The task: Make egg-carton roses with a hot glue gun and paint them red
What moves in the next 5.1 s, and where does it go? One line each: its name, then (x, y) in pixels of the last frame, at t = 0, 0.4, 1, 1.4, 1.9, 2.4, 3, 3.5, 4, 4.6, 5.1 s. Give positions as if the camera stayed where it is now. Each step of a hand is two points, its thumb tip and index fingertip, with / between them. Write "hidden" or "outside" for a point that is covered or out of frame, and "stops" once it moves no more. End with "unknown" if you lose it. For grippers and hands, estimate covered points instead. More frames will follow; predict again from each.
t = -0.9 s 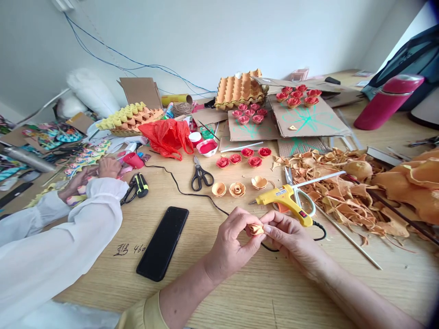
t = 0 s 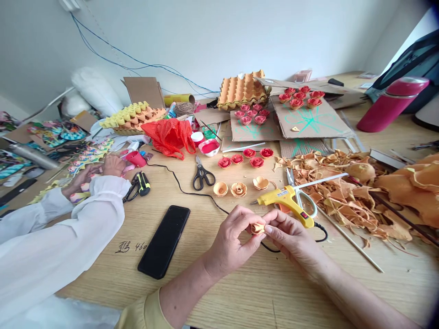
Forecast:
small orange egg-carton rosebud: (257, 228) (257, 225) (254, 223) (259, 231) (252, 220) (254, 221) (246, 214) (248, 215) (248, 220) (242, 212) (245, 207)
yellow hot glue gun: (286, 200) (286, 200) (286, 200) (286, 200) (286, 200) (286, 200) (282, 199) (284, 199) (284, 198) (298, 186) (296, 187)
left hand: (262, 231)/(266, 226) (261, 230)/(260, 224) (250, 223)/(255, 218) (259, 229)/(261, 225) (254, 222)/(254, 215) (253, 222)/(258, 216) (247, 218)/(250, 209) (249, 221)/(250, 211) (252, 222)/(253, 216) (251, 221)/(250, 208) (246, 213)/(252, 200)
right hand: (265, 226)/(261, 226) (267, 226)/(257, 212) (306, 208)/(301, 215) (278, 219)/(269, 200) (313, 210)/(302, 220) (307, 202)/(304, 198) (284, 206)/(291, 199) (281, 210)/(292, 204) (287, 204)/(292, 206) (301, 198)/(293, 200) (304, 200)/(289, 198)

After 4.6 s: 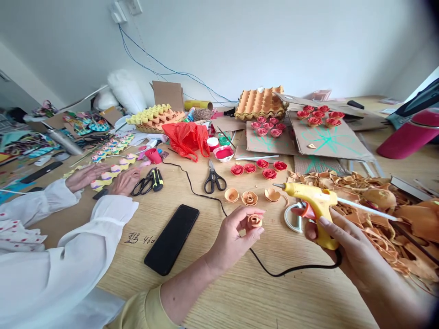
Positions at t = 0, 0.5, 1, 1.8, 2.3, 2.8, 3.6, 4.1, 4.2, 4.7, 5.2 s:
small orange egg-carton rosebud: (254, 220) (259, 215) (250, 213) (250, 214) (250, 214) (247, 212) (226, 193) (199, 180) (222, 189) (265, 232) (259, 222)
yellow hot glue gun: (316, 203) (314, 203) (313, 221) (308, 225) (310, 225) (314, 227) (309, 212) (293, 215) (294, 216) (297, 218) (297, 218)
left hand: (263, 231)/(263, 218) (260, 222)/(266, 210) (259, 222)/(255, 209) (254, 220)/(253, 208) (254, 220)/(254, 208) (249, 217)/(253, 207) (232, 195)/(226, 190) (202, 183)/(195, 176) (224, 194)/(219, 185) (262, 233)/(269, 227) (258, 228)/(264, 219)
right hand: (318, 215)/(307, 216) (321, 217)/(304, 213) (327, 224)/(299, 238) (322, 227)/(299, 243) (323, 230)/(302, 242) (333, 227)/(302, 236) (314, 219)/(305, 216) (294, 223)/(298, 225) (296, 220)/(299, 223) (281, 244)/(265, 224) (362, 224)/(337, 237)

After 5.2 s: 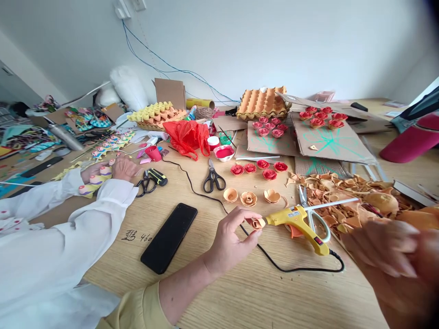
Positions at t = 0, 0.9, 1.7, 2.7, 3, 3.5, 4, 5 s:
small orange egg-carton rosebud: (257, 223) (271, 239) (270, 236) (269, 235) (268, 236) (265, 234) (206, 201) (189, 199)
left hand: (257, 229)/(263, 220) (269, 243)/(278, 234) (266, 240)/(274, 235) (265, 242)/(270, 236) (266, 244)/(270, 236) (260, 241)/(266, 237) (206, 206)/(203, 198) (189, 200)/(184, 197)
right hand: (364, 229)/(337, 241) (277, 246)/(274, 235) (275, 242)/(273, 235) (272, 242)/(270, 236) (271, 242)/(268, 237) (269, 244)/(267, 231) (189, 284)/(192, 250) (161, 255)/(182, 232)

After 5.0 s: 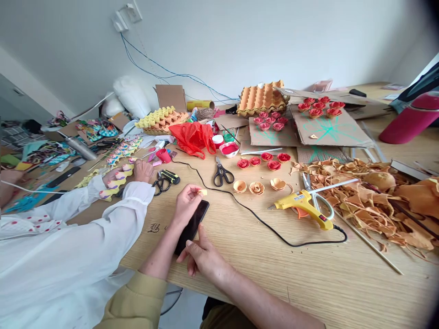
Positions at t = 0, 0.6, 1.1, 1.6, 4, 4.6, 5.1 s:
small orange egg-carton rosebud: (202, 192) (182, 199) (181, 198) (181, 198) (228, 204) (289, 217) (286, 219)
left hand: (203, 193)/(198, 190) (183, 200)/(178, 198) (182, 199)/(176, 199) (183, 200)/(177, 198) (224, 208)/(226, 201) (285, 223)/(291, 217) (285, 224)/(285, 217)
right hand: (184, 240)/(198, 223) (186, 240)/(201, 224) (190, 233)/(202, 221) (191, 240)/(202, 224) unknown

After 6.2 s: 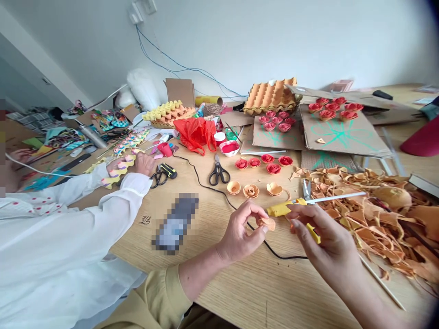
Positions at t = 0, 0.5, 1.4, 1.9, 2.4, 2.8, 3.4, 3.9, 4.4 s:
right hand: (293, 222)/(288, 218) (272, 230)/(270, 225) (271, 229)/(269, 224) (273, 232)/(269, 226) (271, 231)/(267, 226) (273, 230)/(272, 224) (274, 229)/(271, 226) (275, 227)/(267, 222) (275, 226)/(269, 220)

